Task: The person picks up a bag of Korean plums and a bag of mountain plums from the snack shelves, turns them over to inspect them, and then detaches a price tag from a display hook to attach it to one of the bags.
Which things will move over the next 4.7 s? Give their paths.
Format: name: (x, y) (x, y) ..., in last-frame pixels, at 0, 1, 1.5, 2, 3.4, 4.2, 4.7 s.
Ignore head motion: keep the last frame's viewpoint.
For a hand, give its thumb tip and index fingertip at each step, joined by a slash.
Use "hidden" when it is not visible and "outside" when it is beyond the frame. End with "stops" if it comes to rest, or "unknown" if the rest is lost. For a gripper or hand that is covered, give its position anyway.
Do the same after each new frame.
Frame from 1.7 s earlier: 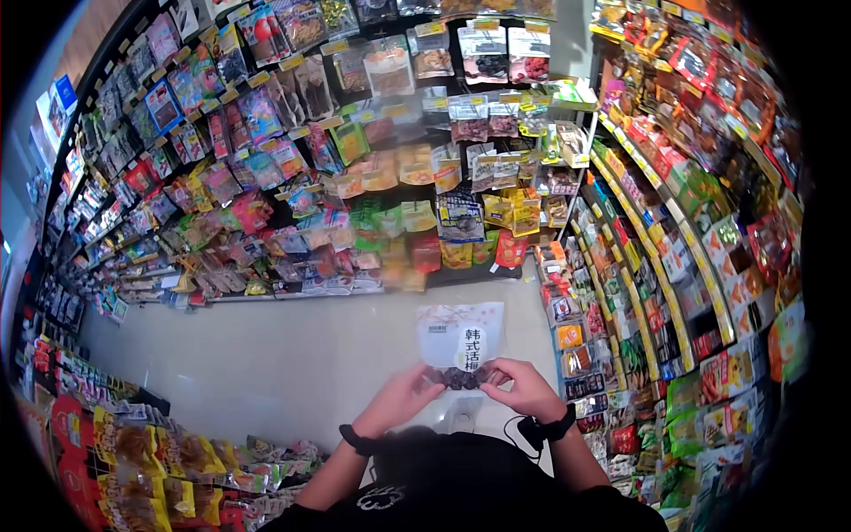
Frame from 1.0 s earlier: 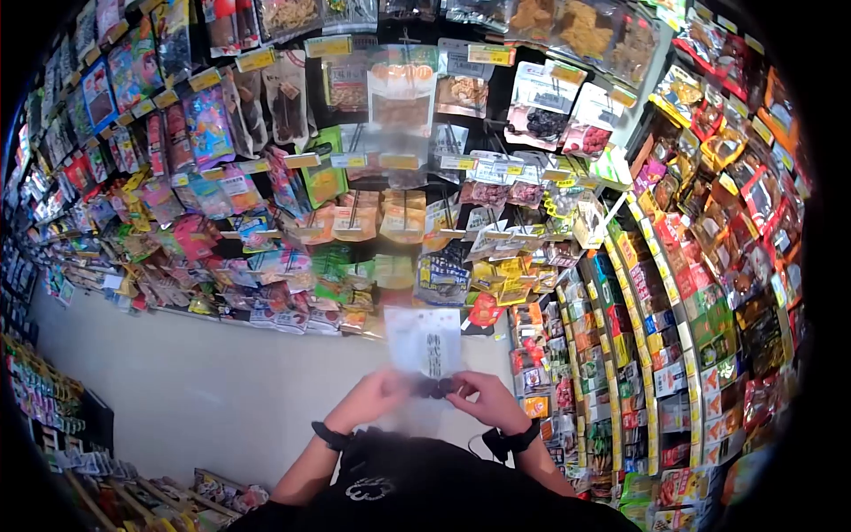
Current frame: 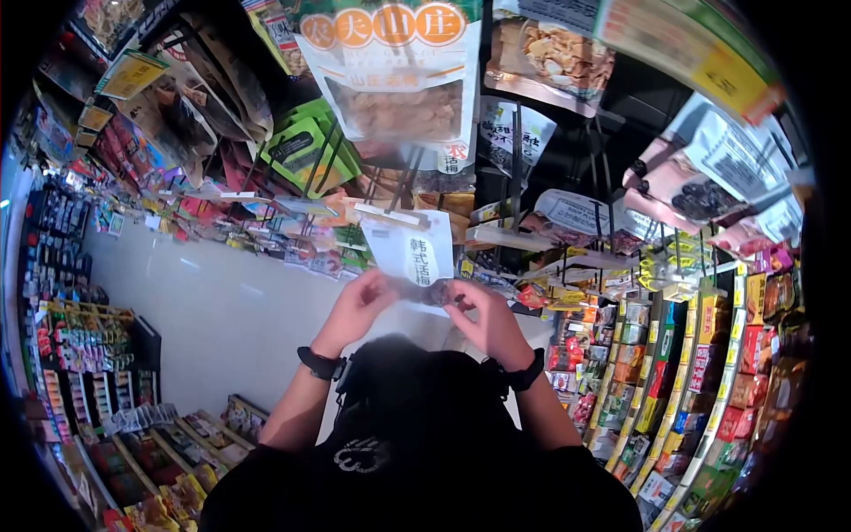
white bag of Korean plums: (411, 255) (417, 239) (420, 221) (404, 199) hidden hidden hidden
green and white bag of mountain plums: (395, 73) (395, 73) (395, 73) (395, 73) (429, 139) (431, 176) (408, 418)
left hand: (393, 295)/(393, 283) (390, 266)/(388, 258) (396, 234)/(395, 231) (374, 296)/(396, 268) (320, 209)/(322, 190) (322, 302)/(326, 281) (352, 474)/(354, 470)
right hand: (450, 306)/(451, 284) (443, 281)/(443, 259) (454, 274)/(459, 249) (472, 267)/(458, 252) (462, 223)/(465, 206) (429, 448)/(433, 426) outside

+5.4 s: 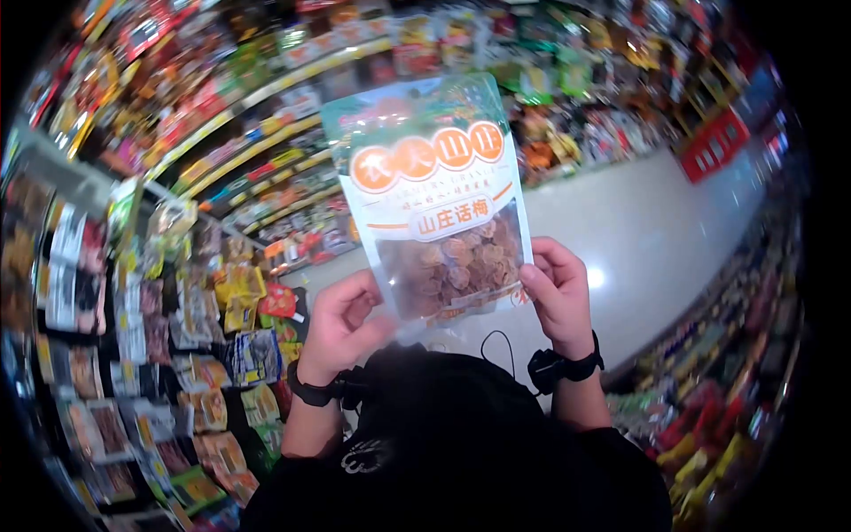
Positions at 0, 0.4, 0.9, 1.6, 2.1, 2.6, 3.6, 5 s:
green and white bag of mountain plums: (433, 202) (561, 179) (632, 119) (684, 160) (729, 176) (750, 205) (773, 197) (759, 142)
left hand: (394, 326)/(391, 297) (536, 228)/(540, 207) (593, 105)/(594, 98) (678, 147)/(676, 147) (730, 173)/(726, 173) (745, 200)/(743, 203) (769, 190)/(769, 193) (756, 134)/(756, 138)
right hand: (522, 268)/(514, 247) (599, 265)/(600, 247) (630, 172)/(627, 174) (691, 181)/(690, 177) (736, 204)/(732, 201) (756, 223)/(753, 222) (776, 209)/(773, 208) (766, 148)/(764, 149)

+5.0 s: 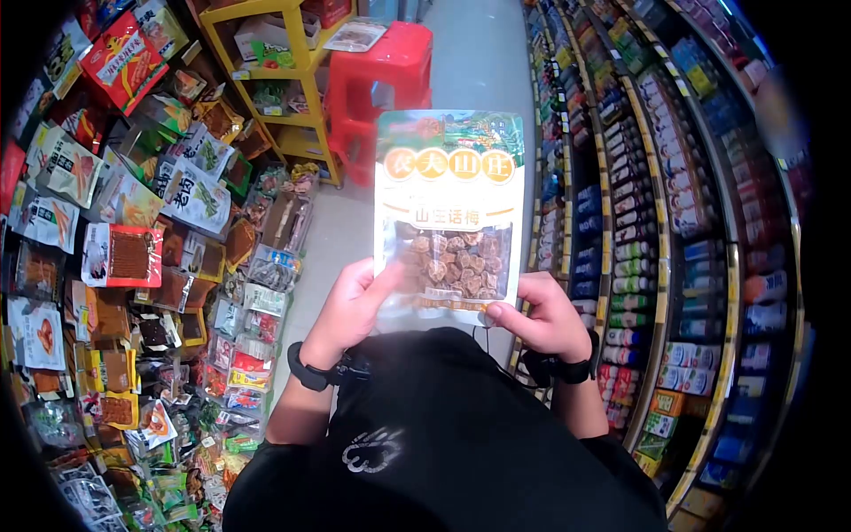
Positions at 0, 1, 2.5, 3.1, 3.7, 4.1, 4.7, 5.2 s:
green and white bag of mountain plums: (448, 217) (383, 45) (396, 50) (396, 50) hidden hidden hidden hidden
left hand: (398, 264)/(411, 273) (362, 55)/(358, 47) (379, 47)/(376, 53) (416, 173)/(406, 178) (446, 399)/(435, 395) (498, 487)/(494, 485) outside outside
right hand: (491, 309)/(484, 302) (408, 51)/(412, 66) (421, 82)/(424, 91) (411, 288)/(414, 287) (350, 458)/(353, 455) outside/(413, 528) outside outside

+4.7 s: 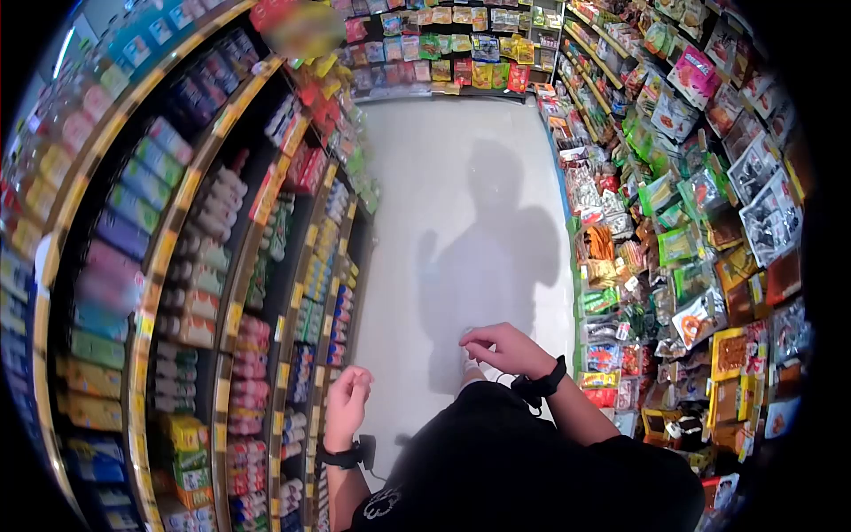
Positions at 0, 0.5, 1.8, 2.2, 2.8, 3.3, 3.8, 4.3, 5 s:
left hand: (363, 372)/(370, 381) (381, 228)/(391, 229) (419, 51)/(414, 56) (435, 24)/(435, 30) (447, 20)/(450, 20) (456, 7)/(458, 8) (450, 1)/(451, 2) outside outside
right hand: (471, 344)/(465, 340) (488, 201)/(482, 202) (477, 48)/(474, 51) (486, 29)/(483, 31) (488, 21)/(486, 23) (491, 11)/(490, 12) (483, 1)/(481, 3) outside outside

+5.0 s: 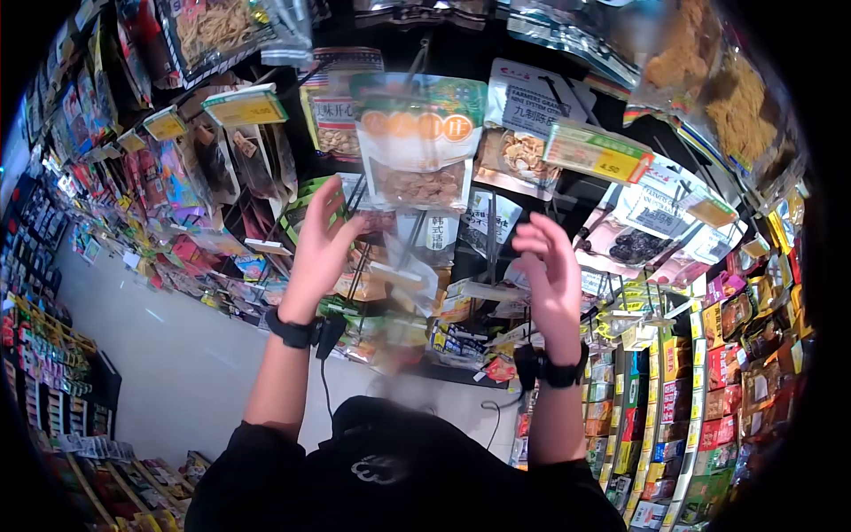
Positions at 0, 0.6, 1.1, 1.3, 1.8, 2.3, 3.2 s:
green and white bag of mountain plums: (419, 142) (418, 152) (411, 177) (418, 181) (418, 202) (467, 304) outside
left hand: (355, 217)/(338, 177) (368, 198)/(368, 176) (353, 216)/(350, 203) (356, 232)/(351, 227) (353, 252)/(350, 241) (368, 300)/(368, 286) outside
right hand: (525, 253)/(532, 216) (456, 184)/(460, 161) (456, 222)/(476, 191) (463, 232)/(475, 212) (465, 262)/(474, 251) (513, 361)/(535, 330) outside

